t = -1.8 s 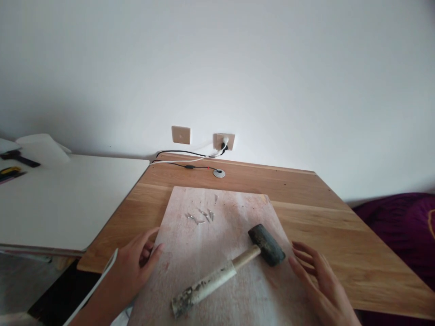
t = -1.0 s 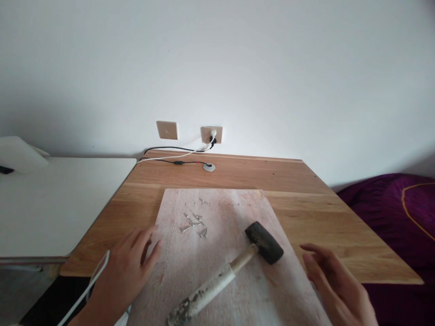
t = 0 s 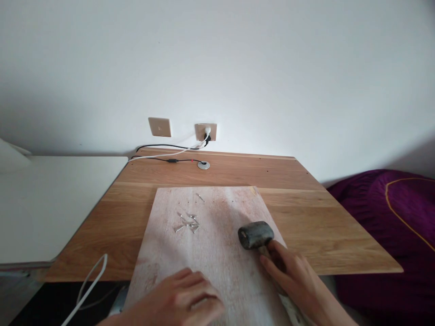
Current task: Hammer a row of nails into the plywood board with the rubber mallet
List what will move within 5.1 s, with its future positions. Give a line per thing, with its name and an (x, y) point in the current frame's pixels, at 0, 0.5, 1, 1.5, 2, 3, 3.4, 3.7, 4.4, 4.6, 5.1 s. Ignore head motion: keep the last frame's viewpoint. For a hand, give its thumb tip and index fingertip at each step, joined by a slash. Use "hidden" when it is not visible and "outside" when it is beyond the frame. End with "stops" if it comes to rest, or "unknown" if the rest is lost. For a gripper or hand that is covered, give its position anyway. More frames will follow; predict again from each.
rubber mallet: (274, 270) (268, 254) (250, 224) (281, 230) (280, 231) (281, 230) (281, 230) (281, 232) (277, 234) (284, 231) (275, 225)
single silver nail: (200, 197) (201, 201) (200, 200) (221, 197) (240, 197) (243, 198) (243, 197) (243, 197) (243, 198) (243, 197) (238, 194)
right hand: (260, 254)/(268, 266) (245, 228)/(250, 232) (231, 204)/(231, 206) (261, 210)/(261, 214) (262, 210)/(259, 212) (263, 209)/(259, 210) (264, 210)/(261, 209) (266, 211)/(263, 208) (259, 217)/(261, 219) (263, 216)/(267, 218) (259, 210)/(259, 214)

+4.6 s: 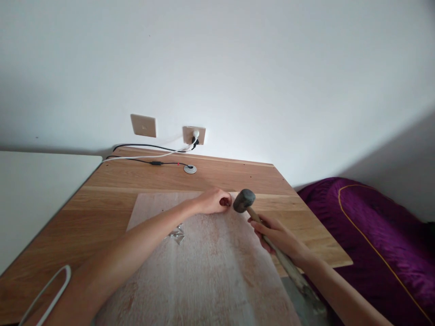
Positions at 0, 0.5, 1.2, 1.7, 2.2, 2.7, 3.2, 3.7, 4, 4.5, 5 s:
rubber mallet: (268, 238) (260, 232) (244, 225) (245, 223) (246, 224) stops
single silver nail: (230, 205) (225, 201) (215, 195) stops
left hand: (225, 207)/(230, 209) (218, 203)/(224, 204) (209, 197)/(214, 198) (210, 198)/(213, 197) (210, 199)/(214, 198) (209, 197)/(213, 198) (210, 198)/(214, 198) (212, 199)/(214, 197) (213, 197)/(214, 196) (209, 195)/(214, 195) (210, 192)/(213, 194)
right hand: (249, 223)/(252, 225) (245, 217)/(244, 221) (233, 210)/(230, 212) (231, 208)/(234, 215) (231, 206)/(232, 213) stops

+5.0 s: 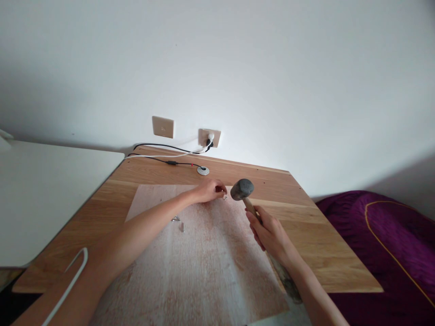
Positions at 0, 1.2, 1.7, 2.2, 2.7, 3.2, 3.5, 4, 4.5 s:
left hand: (223, 194)/(225, 196) (226, 200)/(225, 198) (222, 200)/(225, 199) (221, 201)/(224, 200) (223, 201)/(225, 200) (223, 201)/(225, 200) (223, 201)/(224, 200) (223, 202)/(224, 200) (226, 203)/(225, 197)

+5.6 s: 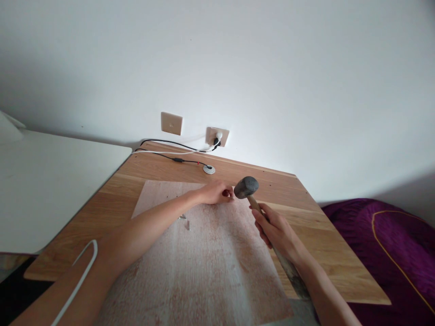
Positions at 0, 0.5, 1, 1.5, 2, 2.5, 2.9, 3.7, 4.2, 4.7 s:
rubber mallet: (268, 229) (268, 229) (265, 228) (263, 233) (260, 240) stops
bunch of silver nails: (185, 221) (185, 221) (185, 221) (185, 221) (185, 221) (181, 219) (204, 227) (210, 229) stops
single silver nail: hidden hidden hidden hidden hidden hidden hidden hidden (204, 216) (223, 195)
left hand: (233, 203)/(231, 200) (234, 202)/(230, 200) (234, 206)/(232, 197) (235, 212)/(236, 197) (180, 210)/(189, 198) (177, 230)/(185, 219) (200, 232)/(207, 231) (160, 240)/(177, 248) (200, 217)/(205, 221) (221, 194)/(223, 195)
right hand: (251, 209)/(251, 214) (251, 209)/(251, 214) (249, 211)/(250, 217) (249, 215)/(249, 224) (251, 223)/(246, 223) (252, 223)/(246, 222) (253, 222)/(246, 222) (252, 222)/(246, 223) (252, 223)/(248, 227) (253, 222)/(246, 224)

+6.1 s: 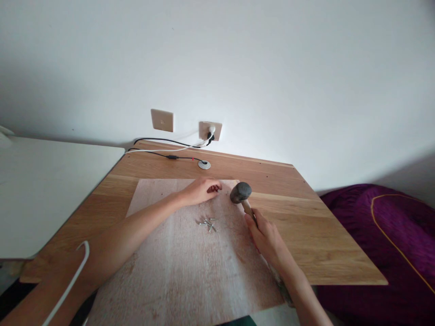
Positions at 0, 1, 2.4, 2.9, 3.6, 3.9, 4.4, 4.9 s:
rubber mallet: (259, 234) (259, 233) (263, 232) (247, 224) (252, 226) (252, 227) (247, 223) (254, 225)
right hand: (247, 215)/(243, 216) (247, 215)/(243, 217) (249, 212)/(247, 216) (232, 207)/(232, 211) (237, 207)/(238, 212) (239, 208)/(239, 213) (232, 205)/(233, 212) (238, 206)/(239, 211)

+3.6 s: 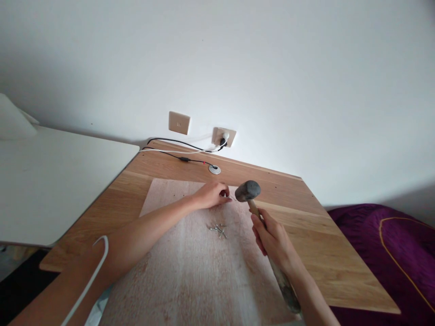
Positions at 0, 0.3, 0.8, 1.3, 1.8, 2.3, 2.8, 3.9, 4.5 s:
rubber mallet: (264, 236) (265, 237) (260, 233) (266, 235) (262, 231) (259, 233) (267, 235) (265, 250) (264, 255)
left hand: (229, 201)/(227, 199) (228, 198)/(228, 200) (230, 207)/(231, 193) (229, 199)/(228, 199) (230, 208)/(231, 193) (229, 206)/(229, 197) (229, 198)/(226, 199) (235, 204)/(231, 190) (220, 226)/(222, 225)
right hand: (250, 215)/(250, 221) (252, 216)/(251, 222) (245, 213)/(245, 220) (251, 214)/(250, 219) (248, 211)/(245, 215) (246, 213)/(245, 220) (253, 212)/(251, 218) (254, 231)/(249, 233) (252, 237)/(246, 237)

